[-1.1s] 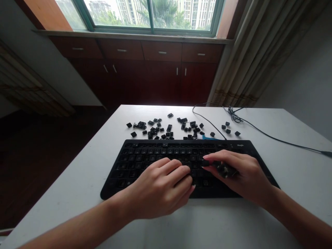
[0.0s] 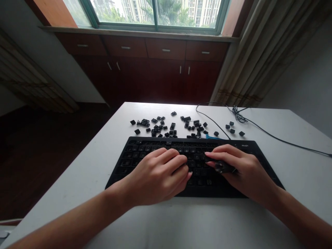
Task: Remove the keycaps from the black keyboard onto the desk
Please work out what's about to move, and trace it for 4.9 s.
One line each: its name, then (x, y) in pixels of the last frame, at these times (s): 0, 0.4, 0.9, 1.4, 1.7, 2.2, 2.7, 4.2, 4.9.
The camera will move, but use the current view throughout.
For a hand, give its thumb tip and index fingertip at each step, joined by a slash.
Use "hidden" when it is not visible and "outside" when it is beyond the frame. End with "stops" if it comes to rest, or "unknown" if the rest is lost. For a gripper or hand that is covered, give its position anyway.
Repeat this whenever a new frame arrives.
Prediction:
black multi-bit screwdriver: (223, 167) (224, 168) (222, 169) (222, 171) (214, 177) (216, 171) (215, 178) (229, 167) (220, 179)
left hand: (187, 174)/(185, 172) (188, 175)/(186, 173) (187, 175)/(185, 175) (188, 176)/(184, 175) (189, 176)/(185, 175) (188, 176)/(187, 173) (189, 178)/(189, 171) (195, 194)/(188, 165) (195, 195)/(188, 166)
right hand: (219, 164)/(206, 156) (224, 167)/(208, 160) (222, 168)/(209, 162) (215, 168)/(205, 162) (211, 172)/(199, 165) (215, 170)/(200, 159) (208, 176)/(200, 166) (216, 165)/(210, 156) (209, 176)/(202, 167)

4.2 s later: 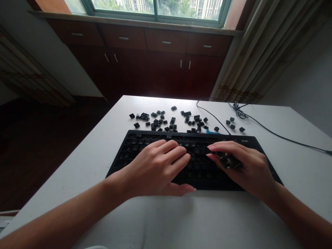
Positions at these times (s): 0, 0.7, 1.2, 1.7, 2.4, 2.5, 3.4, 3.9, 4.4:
black multi-bit screwdriver: (230, 161) (221, 173) (224, 168) (227, 162) (226, 165) (227, 165) (224, 168) (225, 169) (232, 160)
left hand: (195, 187)/(189, 159) (195, 188)/(189, 160) (194, 184)/(188, 159) (193, 182)/(188, 158) (167, 148)/(168, 133) (161, 138)/(162, 128) (156, 129)/(157, 129) (151, 123)/(152, 123) (152, 123)/(152, 124)
right hand: (216, 159)/(211, 150) (209, 170)/(203, 161) (213, 165)/(206, 157) (214, 161)/(210, 153) (213, 163)/(208, 155) (214, 164)/(209, 156) (213, 167)/(207, 158) (214, 168)/(207, 159) (216, 158)/(214, 150)

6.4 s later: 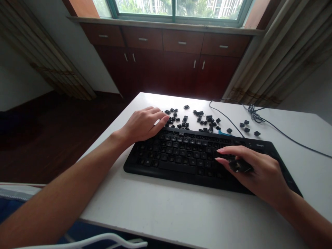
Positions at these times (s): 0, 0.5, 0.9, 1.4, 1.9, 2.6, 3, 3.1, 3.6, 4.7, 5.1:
black multi-bit screwdriver: (240, 165) (240, 164) (241, 165) (239, 163) (239, 163) (239, 165) (239, 165) (239, 165) (243, 160) (247, 156) (244, 156)

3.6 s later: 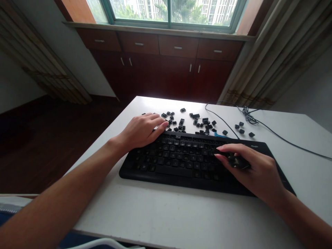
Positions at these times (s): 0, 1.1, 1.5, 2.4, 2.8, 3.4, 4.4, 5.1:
black multi-bit screwdriver: (239, 162) (242, 158) (240, 158) (280, 133) (277, 136) (274, 135) (200, 124) (194, 123)
black keycap: hidden hidden hidden (260, 129) (260, 135) (257, 135) stops
left hand: (166, 125)/(163, 128) (166, 126)/(164, 129) (166, 126)/(164, 128) (166, 126)/(163, 130) (165, 127)/(162, 130) (167, 125)/(165, 126) (177, 130)/(180, 127) (179, 129)/(182, 128)
right hand: (222, 160)/(221, 152) (224, 155)/(224, 147) (224, 157)/(223, 148) (263, 131)/(266, 126) (262, 136)/(264, 131) (261, 133)/(260, 128) (195, 130)/(195, 129) (187, 130)/(193, 130)

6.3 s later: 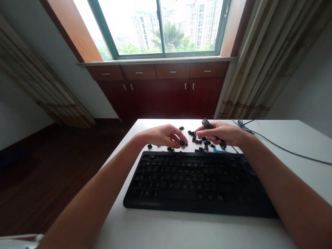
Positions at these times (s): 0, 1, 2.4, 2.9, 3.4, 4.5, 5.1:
black multi-bit screwdriver: (211, 129) (202, 133) (173, 155) (172, 156) (179, 146) (178, 142) (165, 146)
black keycap: (183, 143) (189, 138) (159, 166) (160, 168) hidden (161, 168) hidden
left hand: (181, 148)/(187, 142) (190, 146)/(191, 138) (162, 174)/(154, 167) (158, 173)/(162, 163) (159, 173)/(162, 166) (158, 164)/(161, 157) (149, 146)/(152, 143)
right hand: (198, 135)/(196, 133) (191, 140)/(196, 144) (164, 168)/(165, 165) (161, 165)/(165, 167) (167, 153)/(172, 157) (162, 146)/(176, 155) (146, 142)/(158, 161)

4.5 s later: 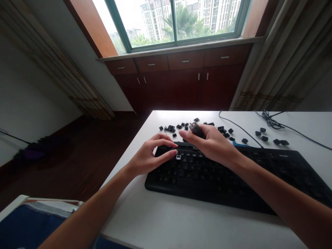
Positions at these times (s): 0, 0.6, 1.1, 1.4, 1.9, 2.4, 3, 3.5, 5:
black multi-bit screwdriver: (197, 131) (183, 135) (170, 146) (173, 137) (211, 129) (211, 125) (207, 133) (209, 132) (206, 138)
left hand: (175, 153)/(178, 147) (166, 135)/(168, 133) (168, 136)/(169, 135) (167, 136)/(167, 134) (168, 135)/(168, 134) (169, 138)/(169, 136) (187, 146)/(188, 146) (185, 151)/(186, 151) (185, 152)/(185, 151)
right hand: (181, 135)/(195, 145) (164, 131)/(177, 150) (153, 147)/(172, 156) (154, 139)/(169, 150) (207, 140)/(210, 137) (207, 139)/(210, 136) (211, 148)/(206, 143) (208, 146)/(209, 143) (205, 154)/(205, 146)

